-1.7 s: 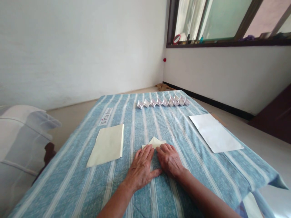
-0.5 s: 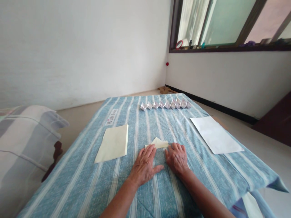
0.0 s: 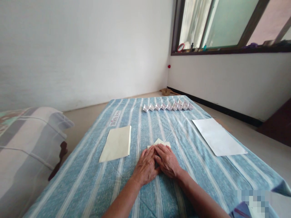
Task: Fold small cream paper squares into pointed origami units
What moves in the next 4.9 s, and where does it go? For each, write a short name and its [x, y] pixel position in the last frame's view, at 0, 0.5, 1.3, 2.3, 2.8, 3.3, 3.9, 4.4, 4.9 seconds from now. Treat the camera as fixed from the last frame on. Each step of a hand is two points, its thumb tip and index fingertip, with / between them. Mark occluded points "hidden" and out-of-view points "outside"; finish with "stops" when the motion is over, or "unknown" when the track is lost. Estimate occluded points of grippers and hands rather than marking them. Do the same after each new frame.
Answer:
folded cream origami paper: [159, 144] [158, 144] [158, 144] [159, 145] [159, 145] [158, 144] [158, 143] [154, 138] [153, 157]
left hand: [161, 166]/[160, 149] [161, 166]/[160, 150] [157, 161]/[157, 150] [154, 162]/[154, 152] [151, 160]/[151, 152] [151, 154]/[152, 147] [154, 147]/[155, 147] [150, 144]/[151, 151] [151, 167]/[151, 179]
right hand: [157, 156]/[154, 148] [159, 157]/[160, 147] [160, 156]/[161, 146] [164, 154]/[163, 150] [167, 151]/[168, 151] [168, 151]/[170, 151] [167, 151]/[169, 151] [168, 151]/[168, 150] [158, 171]/[151, 170]

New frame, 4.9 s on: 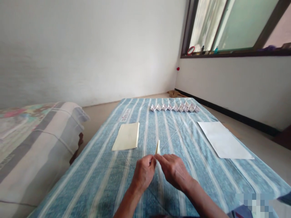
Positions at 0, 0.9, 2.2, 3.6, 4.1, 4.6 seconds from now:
folded cream origami paper: [158, 149] [157, 166] [157, 184] [158, 185] [159, 185] [160, 184]
left hand: [155, 157]/[155, 167] [154, 174]/[156, 185] [155, 177]/[157, 188] [157, 210]/[158, 192] [159, 198]/[155, 201] [158, 187]/[159, 187]
right hand: [162, 162]/[155, 160] [162, 175]/[160, 182] [163, 184]/[168, 192] [163, 191]/[165, 199] [165, 196]/[167, 202] [167, 193]/[170, 197]

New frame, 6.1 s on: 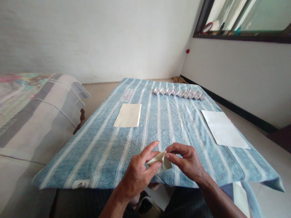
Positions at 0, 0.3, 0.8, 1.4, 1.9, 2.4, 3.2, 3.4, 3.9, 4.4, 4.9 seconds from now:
folded cream origami paper: [162, 160] [162, 161] [161, 159] [160, 157] [161, 154] [160, 153] [163, 148] [164, 148] [164, 149] [163, 151] [162, 151]
left hand: [159, 163]/[159, 142] [160, 164]/[158, 143] [159, 157]/[156, 145] [158, 155]/[157, 148] [158, 154]/[159, 150] [157, 154]/[155, 144] [160, 157]/[160, 164] [160, 158]/[160, 166] [160, 161]/[161, 167] [161, 159]/[163, 165] [162, 160]/[163, 157]
right hand: [165, 155]/[166, 157] [166, 152]/[167, 156] [166, 151]/[167, 153] [166, 155]/[167, 157] [167, 156]/[168, 159] [169, 154]/[169, 157] [170, 147]/[172, 151] [169, 149]/[169, 153] [168, 151]/[169, 156] [168, 155]/[169, 159] [165, 157]/[165, 162]

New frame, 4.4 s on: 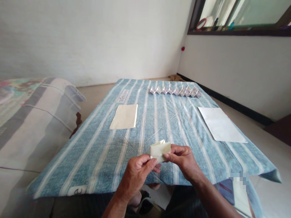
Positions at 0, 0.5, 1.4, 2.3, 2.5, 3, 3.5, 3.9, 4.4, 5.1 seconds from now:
folded cream origami paper: [160, 151] [158, 152] [162, 158] [165, 169] [165, 169] [166, 169] [164, 164] [159, 156] [157, 154] [158, 151]
left hand: [158, 160]/[160, 165] [158, 161]/[161, 157] [160, 163]/[161, 171] [164, 171]/[164, 183] [165, 170]/[163, 182] [167, 167]/[166, 178] [166, 163]/[163, 167] [158, 156]/[159, 161] [156, 157]/[156, 155] [148, 157]/[156, 145]
right hand: [164, 156]/[166, 159] [162, 158]/[162, 163] [166, 160]/[164, 156] [157, 158]/[159, 161] [157, 158]/[155, 156] [158, 157]/[161, 161] [157, 155]/[158, 160] [166, 146]/[166, 141] [163, 152]/[162, 147] [168, 151]/[166, 155]

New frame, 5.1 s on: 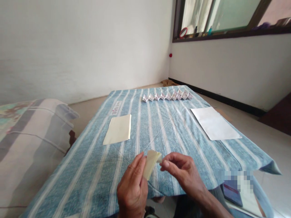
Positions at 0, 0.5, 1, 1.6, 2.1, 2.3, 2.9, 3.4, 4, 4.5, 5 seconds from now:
folded cream origami paper: [151, 163] [159, 160] [155, 169] [156, 169] [155, 168] [158, 167] [159, 176] [159, 179] stops
left hand: [142, 171]/[148, 157] [150, 174]/[147, 156] [153, 171]/[155, 168] [154, 170]/[154, 171] [153, 172]/[152, 179] [156, 173]/[156, 178] [160, 179]/[160, 184] [157, 176]/[160, 188] [157, 176]/[156, 191] [160, 180]/[162, 189] [155, 171]/[153, 186]
right hand: [161, 162]/[161, 166] [161, 164]/[158, 167] [159, 170]/[160, 172] [160, 163]/[164, 169] [165, 160]/[165, 156] [158, 173]/[156, 170] [150, 170]/[153, 174] [149, 169]/[152, 171] [150, 170]/[152, 171] [150, 169]/[155, 168] [151, 169]/[155, 171]

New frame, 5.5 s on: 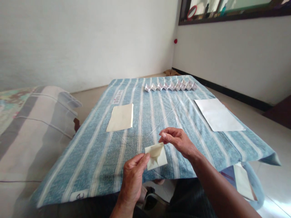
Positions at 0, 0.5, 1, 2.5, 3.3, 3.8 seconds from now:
folded cream origami paper: [156, 156] [155, 153] [155, 154] [154, 162] [151, 158] [149, 159]
left hand: [150, 155]/[148, 166] [149, 153]/[148, 164] [150, 155]/[149, 164] [153, 156]/[152, 156] [147, 152]/[147, 153] [145, 153]/[144, 155]
right hand: [161, 134]/[160, 138] [157, 147]/[161, 152] [158, 146]/[163, 152] [156, 154]/[160, 161] [158, 151]/[159, 158] [156, 154]/[158, 161]

